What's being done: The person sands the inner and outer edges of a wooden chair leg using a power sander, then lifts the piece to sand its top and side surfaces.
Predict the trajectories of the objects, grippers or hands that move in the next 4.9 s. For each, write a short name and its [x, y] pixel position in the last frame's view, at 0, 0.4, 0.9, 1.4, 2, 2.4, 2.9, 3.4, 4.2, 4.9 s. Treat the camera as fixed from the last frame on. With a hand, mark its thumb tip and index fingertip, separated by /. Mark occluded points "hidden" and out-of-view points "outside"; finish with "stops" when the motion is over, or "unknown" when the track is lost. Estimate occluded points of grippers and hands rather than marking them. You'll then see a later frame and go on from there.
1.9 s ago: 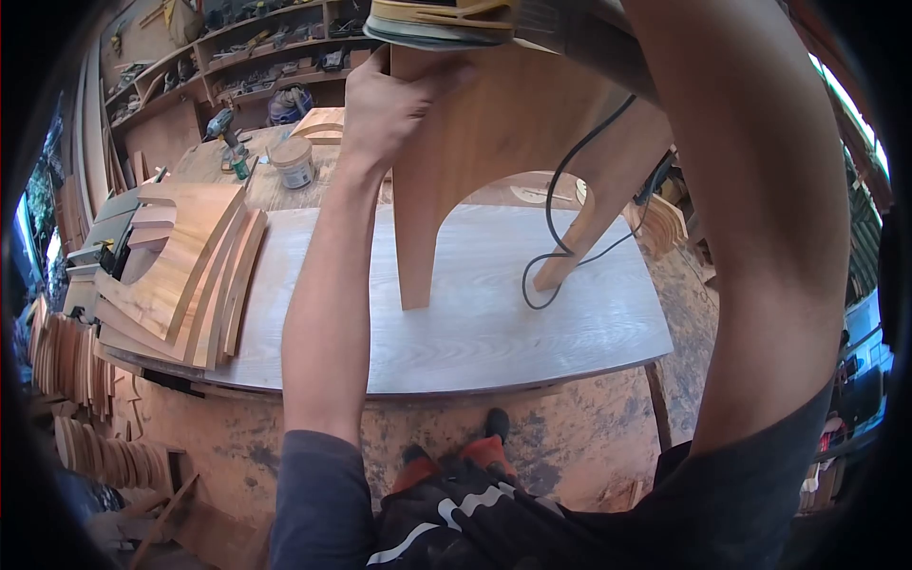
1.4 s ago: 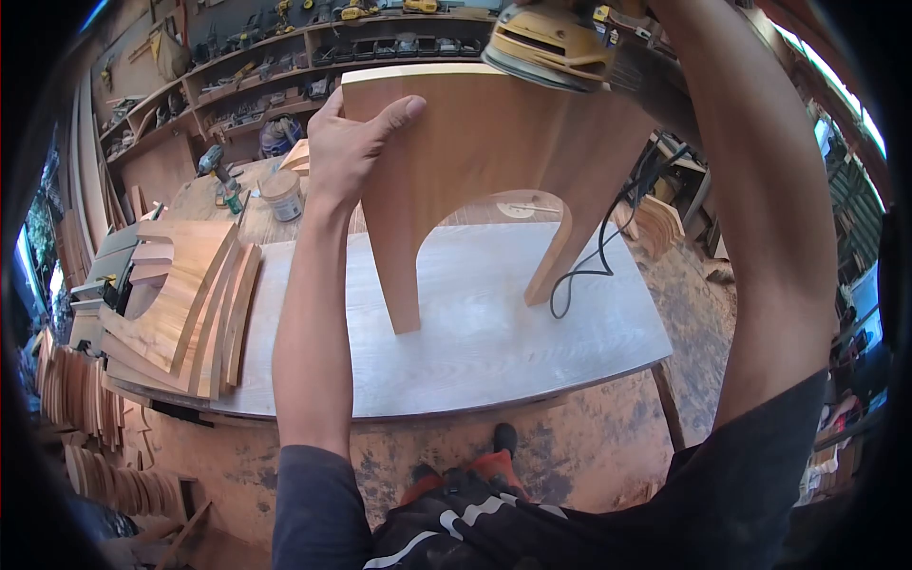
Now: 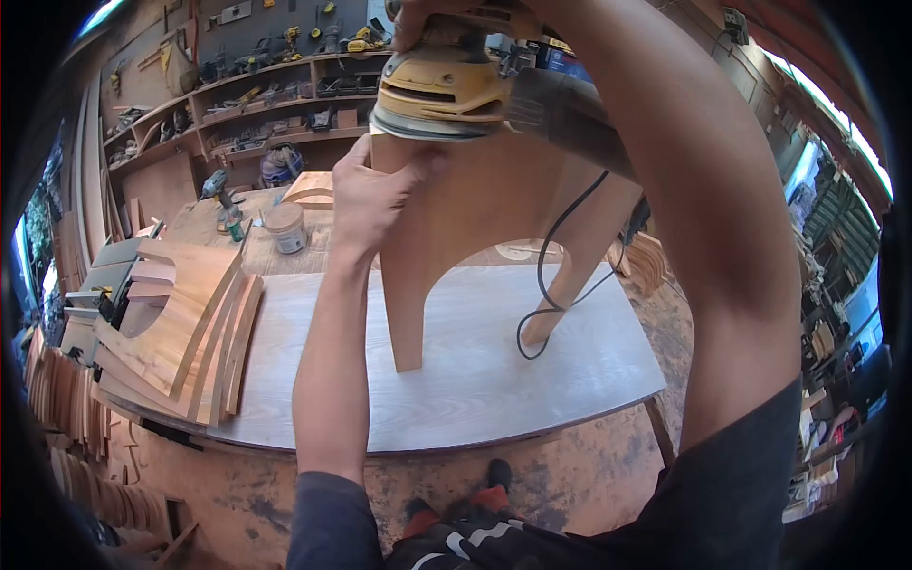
U-shaped wooden chair leg panel: [492, 197] [516, 195] [514, 193] [512, 191] [520, 193] [527, 195] [578, 207] [609, 173] [438, 321] [420, 326]
yellow orbital power sander: [442, 88] [613, 111] [647, 124] [525, 97] [464, 92] [651, 124] [727, 178] [749, 192] [593, 222] [389, 246]
right hand: [417, 51]/[406, 28] [603, 77]/[588, 40] [644, 99]/[619, 58] [503, 61]/[469, 23] [438, 57]/[409, 22] [639, 98]/[621, 63] [726, 165]/[714, 135] [756, 175]/[748, 140] [584, 209]/[571, 172] [369, 220]/[348, 168]

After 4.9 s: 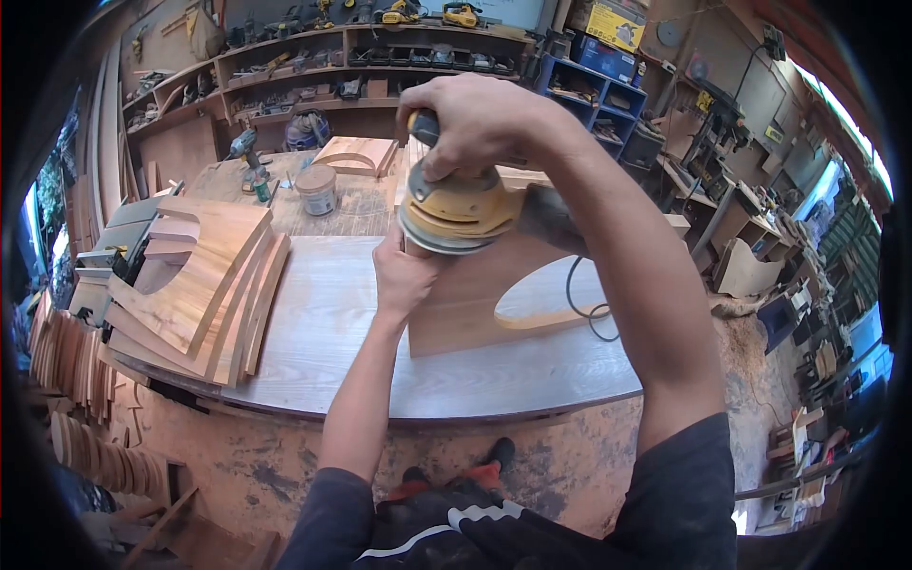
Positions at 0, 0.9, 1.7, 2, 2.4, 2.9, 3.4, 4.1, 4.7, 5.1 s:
yellow orbital power sander: [456, 202] [416, 196] [448, 194] [413, 193] [443, 184] [452, 181] [428, 183] [474, 178] [487, 173] [485, 175]
right hand: [440, 174]/[418, 123] [389, 169]/[370, 118] [427, 162]/[416, 119] [384, 162]/[367, 118] [422, 156]/[402, 111] [432, 151]/[413, 108] [403, 152]/[384, 111] [456, 148]/[441, 114] [469, 143]/[454, 111] [468, 149]/[451, 113]

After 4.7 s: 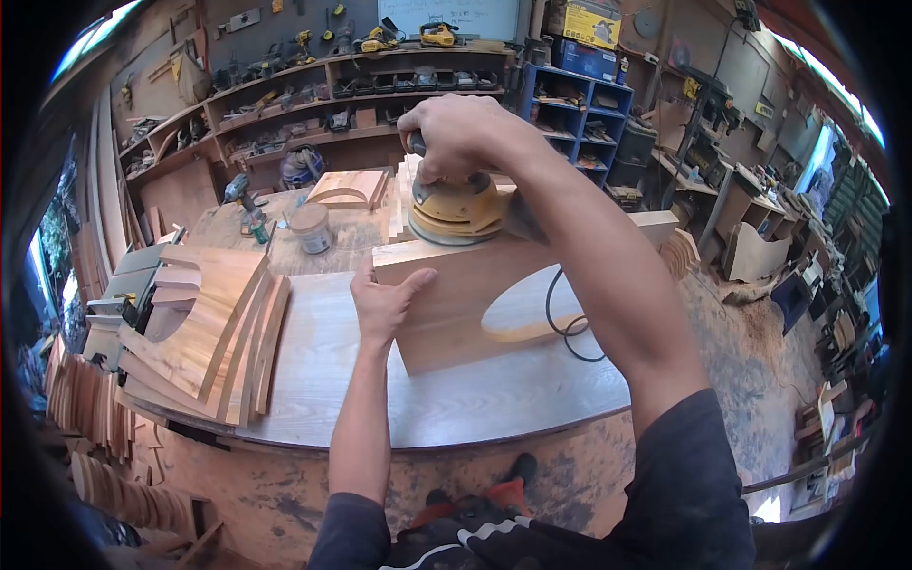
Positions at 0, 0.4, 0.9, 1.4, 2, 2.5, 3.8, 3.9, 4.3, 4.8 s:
yellow orbital power sander: [456, 205] [454, 208] [446, 216] [491, 216] [591, 205] [660, 209] [646, 211] [630, 213] [542, 216] [467, 222]
right hand: [433, 178]/[417, 145] [432, 184]/[414, 148] [424, 190]/[406, 157] [472, 188]/[453, 150] [581, 174]/[568, 142] [653, 183]/[647, 153] [636, 186]/[629, 155] [620, 186]/[613, 154] [525, 186]/[509, 147] [453, 182]/[438, 157]

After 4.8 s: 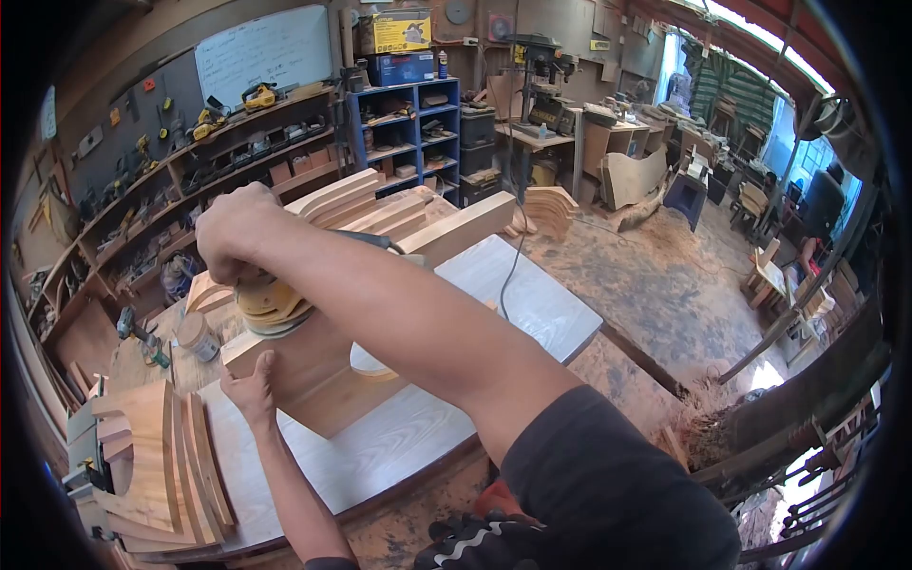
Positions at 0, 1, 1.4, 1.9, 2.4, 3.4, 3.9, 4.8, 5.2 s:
U-shaped wooden chair leg panel: [325, 365] [325, 356] [321, 364] [312, 378] [317, 385] [326, 356] [323, 359] [319, 369] [326, 358]
yellow orbital power sander: [274, 298] [506, 186] [468, 203] [311, 282] [226, 343] [498, 188] [458, 206] [231, 337] [328, 266]
right hand: [243, 271]/[232, 250] [490, 167]/[484, 143] [445, 184]/[427, 149] [281, 263]/[263, 230] [187, 325]/[177, 301] [479, 169]/[470, 144] [433, 184]/[425, 155] [196, 327]/[182, 307] [291, 250]/[279, 229]

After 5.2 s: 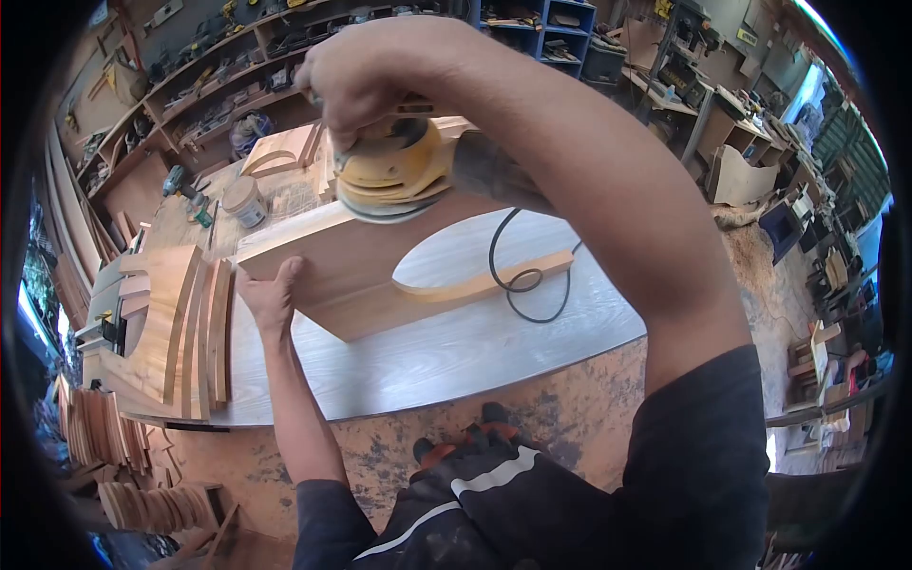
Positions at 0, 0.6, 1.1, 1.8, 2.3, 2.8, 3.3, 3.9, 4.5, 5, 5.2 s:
yellow orbital power sander: [392, 165] [688, 150] [622, 253] [498, 268] [490, 275] [482, 285] [517, 272] [570, 265] [564, 263] [534, 263] [528, 266]
left hand: [296, 257]/[271, 238] [290, 262]/[260, 244] [270, 203]/[261, 208] [319, 193]/[294, 223] [406, 228]/[348, 205] [403, 240]/[342, 218] [404, 244]/[355, 200] [403, 245]/[364, 198] [406, 248]/[360, 209] stops
right hand: [346, 136]/[338, 107] [686, 128]/[679, 93] [623, 245]/[612, 218] [481, 253]/[471, 236] [481, 260]/[476, 226] [475, 273]/[463, 233] [509, 253]/[502, 225] [563, 248]/[566, 218] [561, 241]/[559, 213] [528, 241]/[523, 214] [519, 246]/[515, 219]

